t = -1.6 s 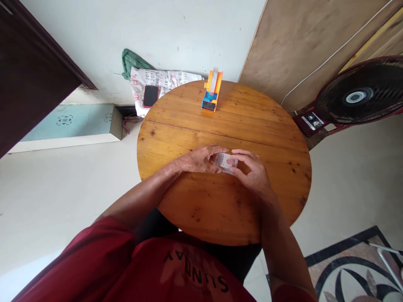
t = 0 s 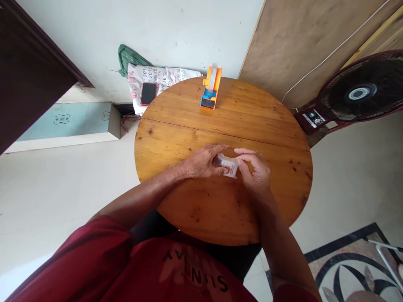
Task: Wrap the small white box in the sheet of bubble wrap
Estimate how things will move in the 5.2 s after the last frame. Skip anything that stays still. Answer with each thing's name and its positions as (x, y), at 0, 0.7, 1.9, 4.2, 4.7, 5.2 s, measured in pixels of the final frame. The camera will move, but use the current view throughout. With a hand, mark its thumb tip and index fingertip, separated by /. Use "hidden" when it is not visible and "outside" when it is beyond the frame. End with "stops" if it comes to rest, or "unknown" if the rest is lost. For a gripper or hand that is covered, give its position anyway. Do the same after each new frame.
small white box: (230, 168) hidden hidden (222, 177) (224, 169) (224, 169)
pink bubble wrap sheet: (228, 166) (229, 172) (224, 173) (231, 162) (231, 154) (232, 155)
left hand: (227, 171)/(229, 148) (232, 178)/(238, 157) (232, 155)/(230, 156) (217, 140)/(210, 145) (212, 133)/(204, 135) (217, 147)/(216, 142)
right hand: (239, 161)/(236, 162) (257, 153)/(253, 154) (232, 162)/(234, 154) (247, 149)/(243, 150) (254, 148)/(253, 146) (253, 148)/(252, 146)

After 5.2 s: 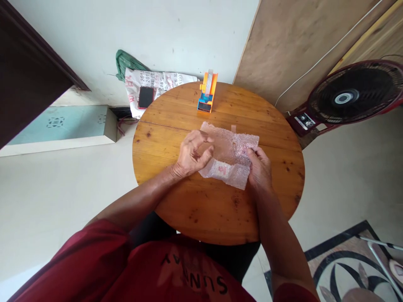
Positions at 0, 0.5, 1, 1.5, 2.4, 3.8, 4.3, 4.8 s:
small white box: (221, 169) (221, 169) (221, 169) (221, 169) (221, 169) (231, 166) (269, 166) (270, 166)
pink bubble wrap sheet: (229, 156) (227, 156) (218, 162) (217, 168) (217, 164) stops
left hand: (214, 148)/(212, 143) (220, 157)/(215, 166) (211, 196)/(206, 196) (212, 164)/(207, 167) (211, 170)/(219, 145) (223, 188)/(223, 149) (224, 194)/(229, 161) unknown
right hand: (248, 150)/(247, 147) (249, 149)/(248, 151) (241, 154)/(257, 136) (244, 157)/(243, 159) (240, 162)/(240, 158) (234, 174)/(232, 160) (268, 170)/(273, 158) (194, 181)/(192, 166)

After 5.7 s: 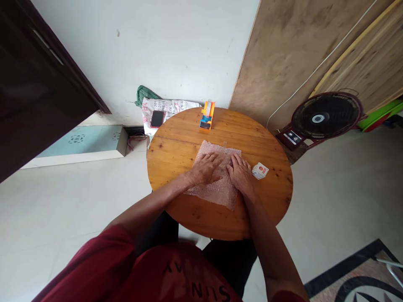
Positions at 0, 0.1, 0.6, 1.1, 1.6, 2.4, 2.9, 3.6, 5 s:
small white box: (260, 171) (260, 171) (260, 171) (260, 171) (260, 171) (260, 171) (259, 169) (199, 173) (240, 154)
left hand: (220, 177)/(221, 160) (220, 173)/(219, 156) (216, 173)/(219, 158) (218, 179)/(222, 164) (215, 165)/(213, 153) (222, 189)/(227, 169) (222, 189)/(227, 169) unknown
right hand: (229, 165)/(231, 156) (229, 165)/(231, 156) (230, 164)/(232, 156) (231, 164)/(234, 155) (231, 164)/(233, 155) (234, 164)/(233, 155) (252, 172)/(263, 158) (204, 178)/(201, 163) (242, 150)/(242, 151)

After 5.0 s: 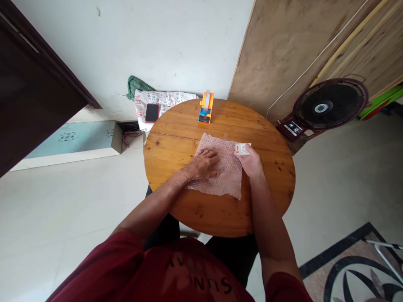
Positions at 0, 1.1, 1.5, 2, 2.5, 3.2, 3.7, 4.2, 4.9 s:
small white box: (242, 149) (240, 150) (234, 153) (218, 165) stops
left hand: (218, 175)/(220, 160) (220, 173)/(222, 158) (220, 189)/(221, 168) (215, 180)/(212, 155) (212, 179)/(211, 154) (212, 179)/(211, 155) (213, 179)/(212, 155) (213, 178)/(211, 155) (210, 179)/(211, 179)
right hand: (245, 144)/(244, 146) (241, 146)/(241, 146) (235, 150)/(235, 145) (216, 175)/(214, 157) (218, 175)/(219, 166) (220, 173)/(219, 166) (220, 172)/(219, 165) (232, 173)/(226, 160) (233, 164)/(230, 160)

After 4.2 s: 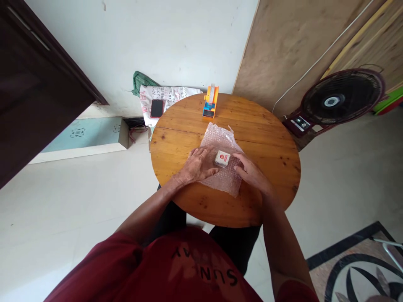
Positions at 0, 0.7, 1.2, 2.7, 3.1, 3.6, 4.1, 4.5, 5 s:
pink bubble wrap sheet: (221, 160) (222, 158) (222, 151) (220, 157) (219, 157) (218, 156) (217, 156) (217, 157) (225, 153)
left hand: (217, 171)/(215, 148) (214, 171)/(216, 172) (222, 155)/(218, 154) (214, 162)/(204, 163) (205, 162)/(199, 155) (205, 162)/(200, 162) (207, 163)/(199, 166) (206, 162)/(198, 152) (217, 161)/(213, 163)
right hand: (236, 167)/(230, 154) (237, 158)/(234, 153) (237, 158)/(234, 158) (226, 167)/(224, 168) (226, 167)/(221, 165) (227, 168)/(218, 164) stops

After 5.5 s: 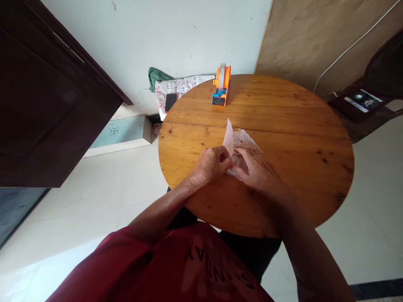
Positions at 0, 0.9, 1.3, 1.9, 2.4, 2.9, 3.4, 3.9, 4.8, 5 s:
left hand: (228, 161)/(227, 163) (226, 160)/(228, 161) (225, 164)/(232, 169) (234, 171)/(231, 170) (234, 174)/(234, 170) (228, 173)/(235, 168) (233, 171)/(232, 171) (231, 170)/(231, 168) (232, 168)/(231, 161) (232, 168)/(231, 165)
right hand: (234, 165)/(230, 149) (232, 165)/(232, 166) (235, 163)/(234, 169) (236, 160)/(233, 167) (253, 163)/(251, 158) (248, 169)/(259, 158) (239, 159)/(239, 159) (236, 164)/(236, 152) (236, 170)/(237, 150) (246, 150)/(251, 145)

